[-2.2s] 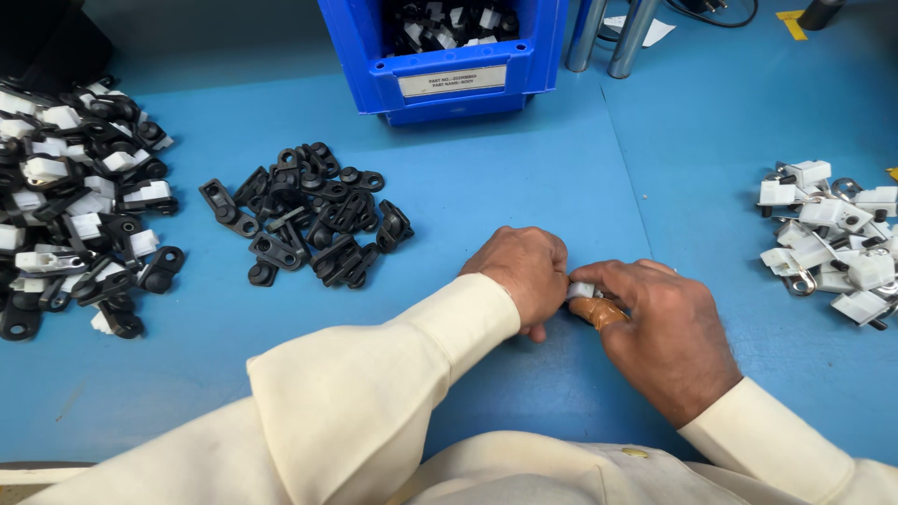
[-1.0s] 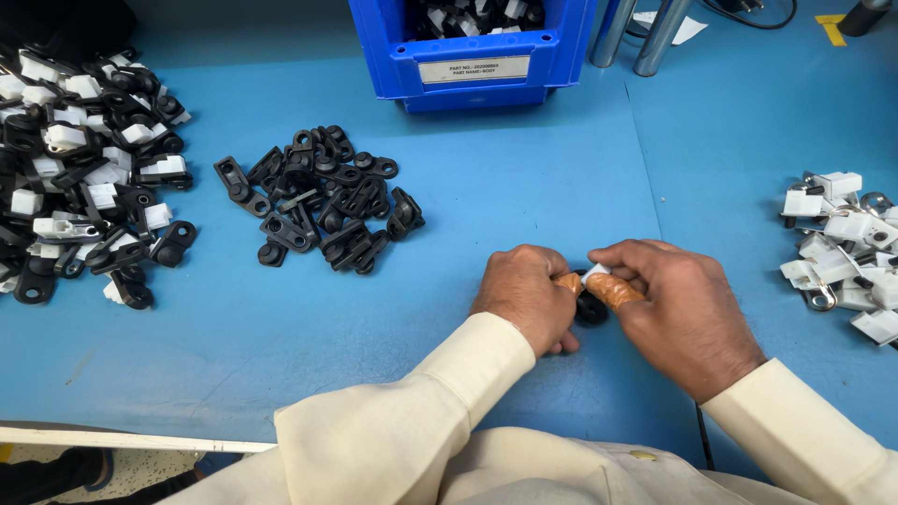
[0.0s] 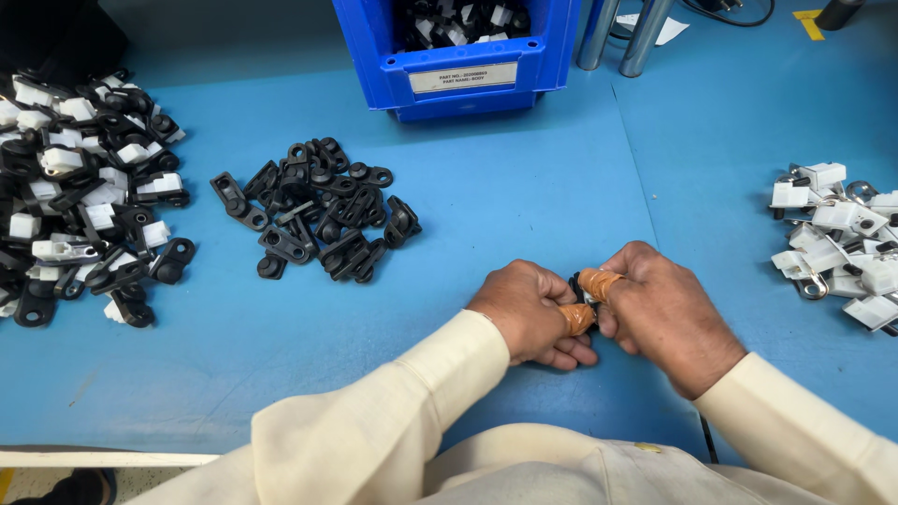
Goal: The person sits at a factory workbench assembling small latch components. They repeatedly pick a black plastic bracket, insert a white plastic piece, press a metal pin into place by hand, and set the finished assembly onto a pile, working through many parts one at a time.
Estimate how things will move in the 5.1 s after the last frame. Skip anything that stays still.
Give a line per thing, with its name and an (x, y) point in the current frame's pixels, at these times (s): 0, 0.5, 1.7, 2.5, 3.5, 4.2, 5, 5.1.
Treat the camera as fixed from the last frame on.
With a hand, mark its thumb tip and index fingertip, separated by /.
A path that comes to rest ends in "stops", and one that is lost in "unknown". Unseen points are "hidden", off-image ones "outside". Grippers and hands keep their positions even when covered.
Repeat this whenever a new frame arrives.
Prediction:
black rubber boot bracket: (584, 297) (563, 283) (562, 262) (564, 257) (558, 282) (563, 274) (593, 242) (599, 241)
white plastic piece with metal tab: (588, 288) (562, 270) (562, 259) (562, 251) (556, 280) (561, 280) (594, 247) (599, 246)
left hand: (586, 310)/(585, 323) (569, 289)/(571, 302) (553, 292)/(571, 289) (571, 269)/(576, 279) (554, 284)/(562, 267) (559, 293)/(556, 283) (580, 263)/(580, 257) (595, 262)/(589, 258)
right hand: (589, 276)/(599, 290) (582, 263)/(585, 281) (589, 280)/(576, 280) (614, 267)/(594, 278) (599, 277)/(582, 291) (593, 260)/(588, 273) (616, 237)/(602, 247) (622, 245)/(607, 242)

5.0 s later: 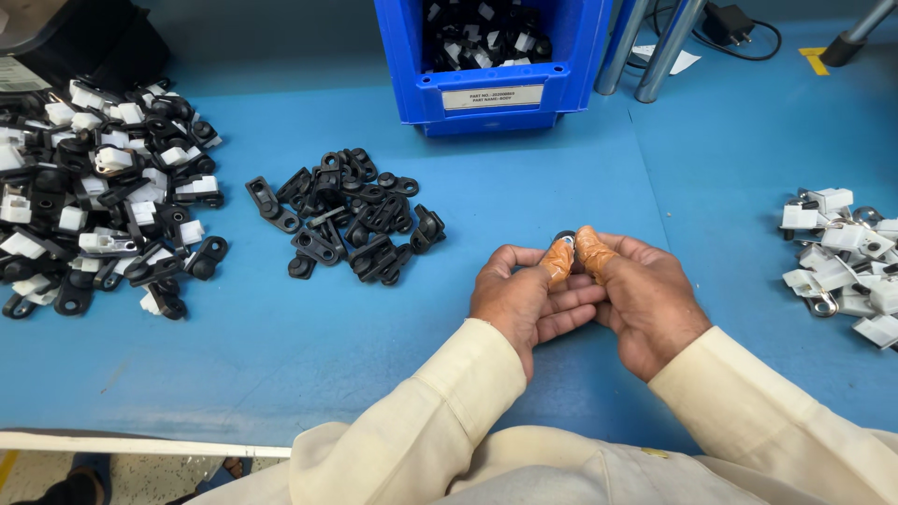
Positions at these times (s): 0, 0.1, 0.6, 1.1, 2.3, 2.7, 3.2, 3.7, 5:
black rubber boot bracket: (565, 241) (572, 240) (578, 258) hidden hidden hidden hidden hidden hidden
black rubber boot bracket: (398, 184) (398, 184) (398, 184) (398, 184) (547, 293) (541, 301) (553, 300) (587, 291) hidden
white plastic piece with metal tab: (800, 217) (800, 217) (800, 217) hidden (799, 233) (644, 252) (626, 269) (608, 283) (592, 278)
left hand: (550, 262)/(552, 257) (565, 261)/(561, 258) (573, 274)/(566, 260) (407, 204)/(409, 196) (544, 315)/(550, 287) (535, 294)/(524, 265) (532, 288)/(531, 284) (575, 290)/(563, 288) (575, 285)/(564, 283)
right hand: (589, 237)/(576, 248) (595, 245)/(581, 242) (606, 247)/(595, 244) (598, 103)/(589, 109) (776, 250)/(799, 227) (637, 264)/(648, 237) (618, 284)/(628, 256) (616, 299)/(618, 263) (592, 291)/(589, 260)

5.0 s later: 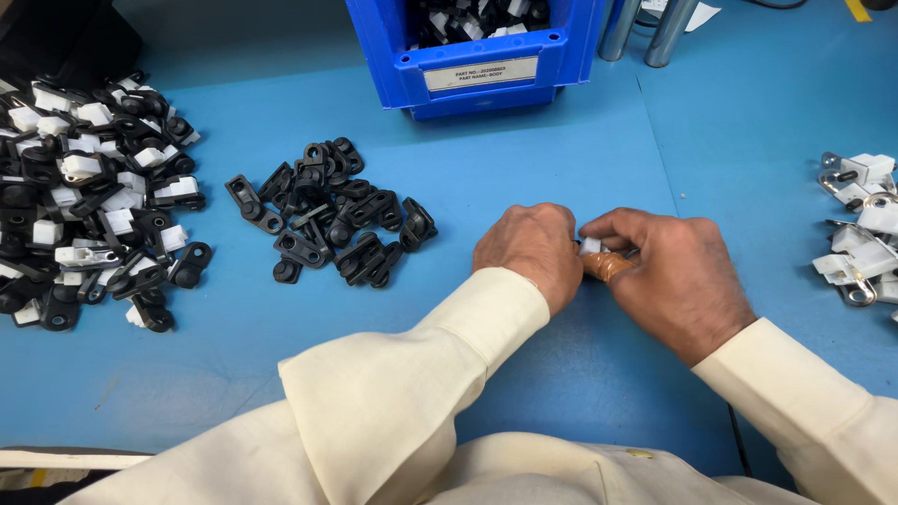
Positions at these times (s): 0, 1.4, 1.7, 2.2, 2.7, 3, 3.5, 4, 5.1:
black rubber boot bracket: hidden (589, 259) (590, 260) (586, 267) (585, 263) (584, 265) (562, 262) (571, 258) (561, 241)
white plastic piece with metal tab: (592, 245) (583, 233) (584, 235) (581, 233) (589, 235) (588, 263) (560, 251) (570, 248) (557, 234)
left hand: (573, 254)/(561, 252) (583, 256)/(571, 262) (566, 253)/(576, 269) (564, 269)/(572, 272) (575, 263)/(576, 269) (585, 261)/(581, 274) (560, 269)/(565, 277) (561, 273)/(569, 268) (561, 255)/(556, 262)
right hand: (591, 259)/(588, 226) (595, 237)/(580, 223) (587, 240)/(574, 222) (582, 243)/(579, 222) (585, 239)/(591, 245) (585, 239)/(593, 248) (589, 231)/(589, 258) (609, 254)/(588, 246) (598, 242)/(581, 250)

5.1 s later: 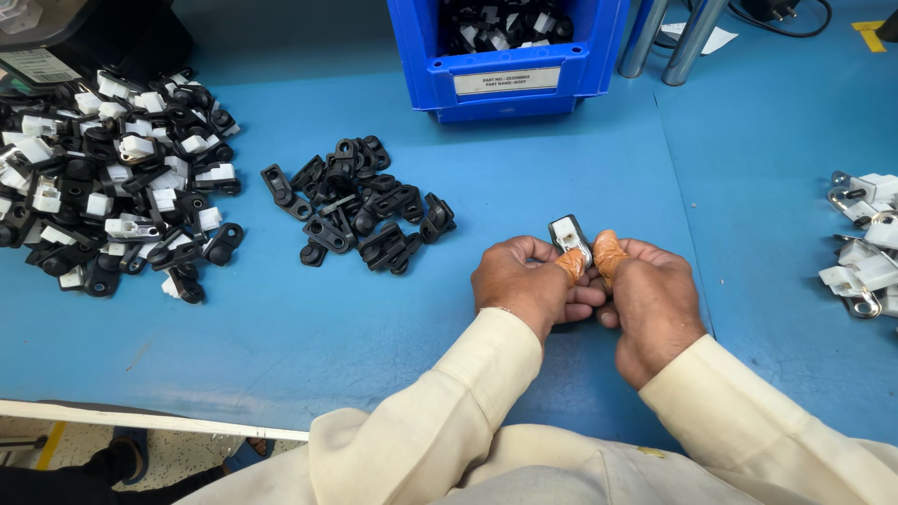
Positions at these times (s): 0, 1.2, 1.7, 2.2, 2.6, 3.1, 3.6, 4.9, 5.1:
black rubber boot bracket: (571, 243) (568, 244) (582, 261) (593, 271) (604, 270) (606, 265) (604, 259) (607, 270) (596, 277)
white plastic piece with metal tab: (568, 236) (567, 237) (581, 259) (593, 275) (605, 269) (609, 265) (609, 257) (607, 269) (598, 282)
left hand: (571, 255)/(565, 262) (563, 275)/(570, 260) (584, 257)/(578, 243) (592, 284)/(586, 264) (589, 276)/(587, 275) (601, 288)/(589, 273) (586, 291)/(584, 266) (583, 281)/(583, 275) (601, 291)/(584, 284)
right hand: (608, 245)/(591, 252) (607, 240)/(595, 258) (619, 259)/(602, 255) (624, 258)/(614, 262) (644, 247)/(627, 270) (658, 266)/(633, 257) (650, 282)/(632, 261) (640, 261)/(624, 258) (632, 268)/(619, 262)

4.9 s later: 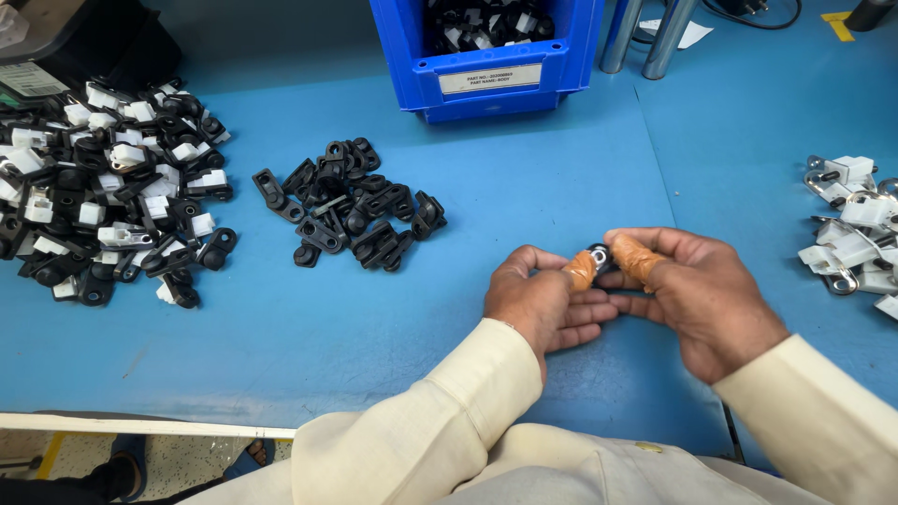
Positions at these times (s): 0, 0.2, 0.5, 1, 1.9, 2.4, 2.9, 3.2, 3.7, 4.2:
black rubber boot bracket: (429, 212) (429, 212) (429, 212) (429, 212) (429, 212) (442, 208) (517, 266) (528, 282) (531, 294) (530, 290)
white plastic piece with metal tab: hidden hidden hidden hidden hidden hidden (700, 182) (639, 218) (594, 215) (579, 229)
left hand: (572, 271)/(571, 265) (589, 280)/(573, 273) (591, 282)/(575, 273) (603, 281)/(579, 265) (437, 219)/(430, 204) (460, 224)/(449, 195) (539, 279)/(517, 254) (543, 298)/(517, 272) (534, 310)/(525, 291) (524, 293)/(523, 263)
right hand: (626, 250)/(611, 248) (619, 257)/(607, 251) (627, 230)/(607, 255) (625, 248)/(608, 250) (569, 39)/(561, 37) (768, 185)/(770, 165) (705, 192)/(703, 162) (636, 225)/(646, 197) (580, 236)/(576, 190) (574, 237)/(583, 196)

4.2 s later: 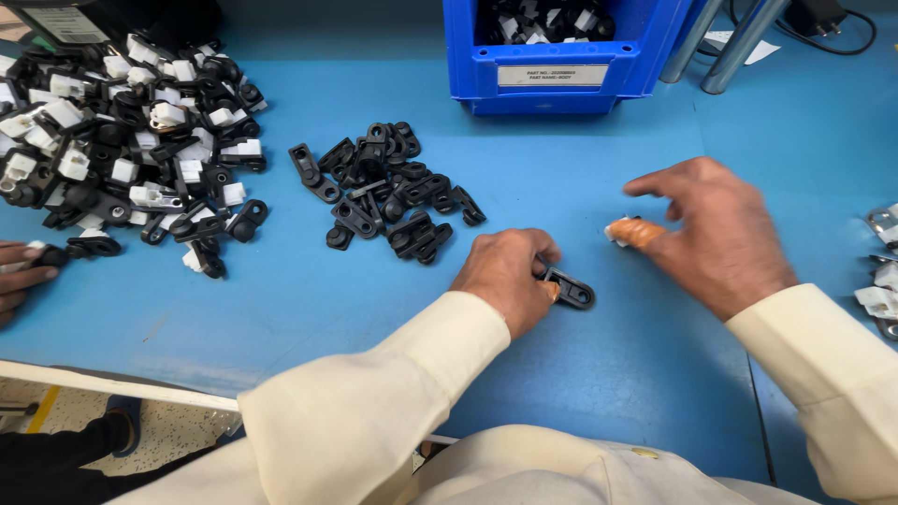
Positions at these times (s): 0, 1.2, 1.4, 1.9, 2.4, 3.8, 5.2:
black rubber boot bracket: (567, 288) (601, 282) (604, 280) (621, 302) (602, 288) (603, 273) (607, 289)
white plastic piece with metal tab: (619, 230) (642, 239) (621, 274) (620, 271) (613, 279) (607, 262) (604, 270)
left hand: (555, 291)/(555, 260) (584, 279)/(573, 276) (596, 292)/(586, 279) (594, 293)/(577, 299) (580, 286)/(576, 299) (588, 292)/(591, 293) (585, 269)/(590, 283)
right hand: (613, 238)/(628, 195) (640, 257)/(645, 223) (622, 291)/(624, 260) (621, 283)/(620, 262) (617, 289)/(617, 261) (646, 274)/(608, 246) (608, 266)/(601, 254)

